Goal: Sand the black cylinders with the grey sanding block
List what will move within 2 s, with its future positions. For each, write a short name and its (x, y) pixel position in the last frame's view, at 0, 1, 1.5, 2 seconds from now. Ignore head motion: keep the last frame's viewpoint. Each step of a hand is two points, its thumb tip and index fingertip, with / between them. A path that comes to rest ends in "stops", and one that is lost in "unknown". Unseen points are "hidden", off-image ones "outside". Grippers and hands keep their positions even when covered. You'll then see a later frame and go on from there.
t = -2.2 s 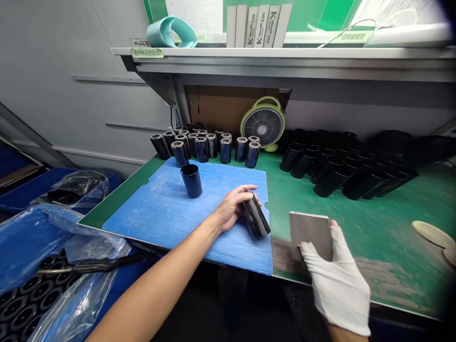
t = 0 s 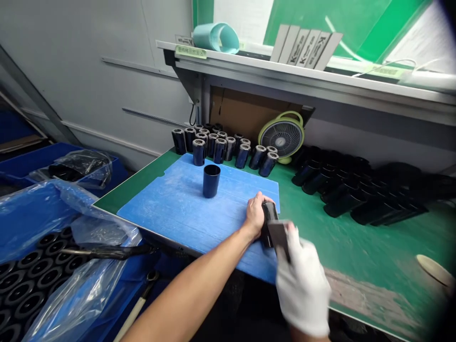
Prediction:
grey sanding block: (281, 239) (282, 258) (273, 205) (268, 183)
right hand: (282, 236)/(287, 210) (280, 237)/(283, 211) (279, 217)/(282, 196) (279, 204)/(277, 184)

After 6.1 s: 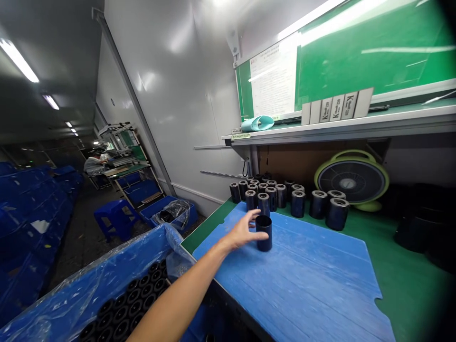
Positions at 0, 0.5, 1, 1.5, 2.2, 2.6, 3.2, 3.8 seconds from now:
black cylinder: (264, 234) (324, 273) (344, 294) (334, 289) (337, 303) (339, 303) (340, 302) (337, 300)
grey sanding block: hidden hidden hidden (365, 256) (370, 323) (373, 298) (383, 287) (361, 276)
left hand: (270, 230)/(264, 210) (328, 286)/(320, 254) (376, 311)/(352, 275) (316, 243)/(341, 266) (315, 247)/(345, 272) (322, 250)/(352, 279) (320, 255)/(355, 288) (327, 261)/(348, 285)

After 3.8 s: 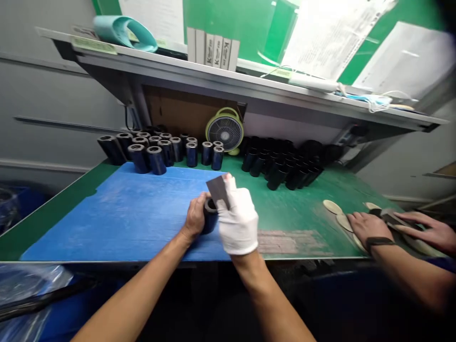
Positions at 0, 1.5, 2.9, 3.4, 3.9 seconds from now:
black cylinder: (209, 215) (210, 211) (211, 215) (213, 225) (222, 230)
grey sanding block: (219, 192) (234, 234) (221, 241) hidden hidden
left hand: (205, 193)/(216, 203) (200, 184)/(211, 193) (196, 184)/(210, 194) (215, 223)/(209, 206) (229, 245)/(221, 222)
right hand: (228, 217)/(233, 191) (234, 243)/(242, 221) (217, 221)/(217, 196) unknown

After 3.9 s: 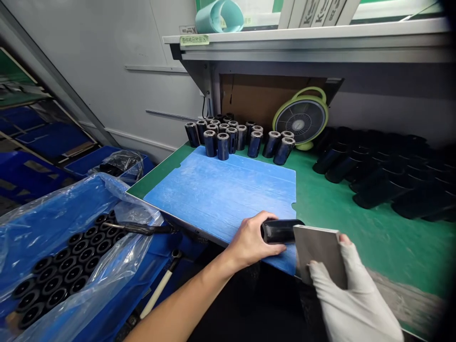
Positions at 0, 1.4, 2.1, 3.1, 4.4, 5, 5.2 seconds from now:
grey sanding block: hidden (289, 262) (315, 200) (279, 206) (291, 235) (301, 257) (287, 217)
left hand: (289, 251)/(281, 222) (282, 237)/(281, 225) (285, 243)/(280, 220) (283, 241)/(279, 232) (283, 244)/(281, 223) (283, 245)/(284, 221) (284, 244)/(283, 225)

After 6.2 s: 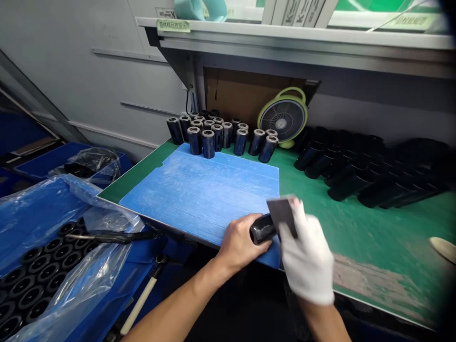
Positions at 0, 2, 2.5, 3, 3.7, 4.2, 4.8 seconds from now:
grey sanding block: (283, 218) (296, 254) (293, 191) (290, 201) (285, 219) (284, 245) (293, 230)
right hand: (290, 231)/(298, 204) (295, 246)/(299, 216) (297, 210)/(302, 186) unknown

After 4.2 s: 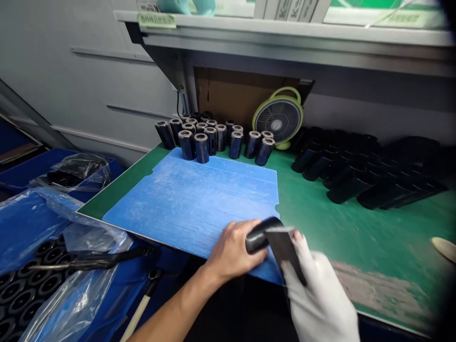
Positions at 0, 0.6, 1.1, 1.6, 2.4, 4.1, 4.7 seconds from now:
black cylinder: (262, 235) (262, 230) (262, 227) (260, 224) (258, 215) (253, 208) (251, 211)
grey sanding block: (285, 253) (294, 236) (319, 233) (281, 200) (319, 247) hidden (257, 204)
left hand: (264, 244)/(265, 219) (264, 245)/(264, 219) (264, 244)/(264, 218) (263, 244)/(263, 217) (260, 188)/(263, 189) (249, 179)/(259, 188) (246, 179)/(260, 190)
right hand: (289, 235)/(291, 205) (292, 230)/(295, 203) (318, 241)/(336, 218) (293, 221)/(300, 196) (314, 252)/(343, 232) unknown

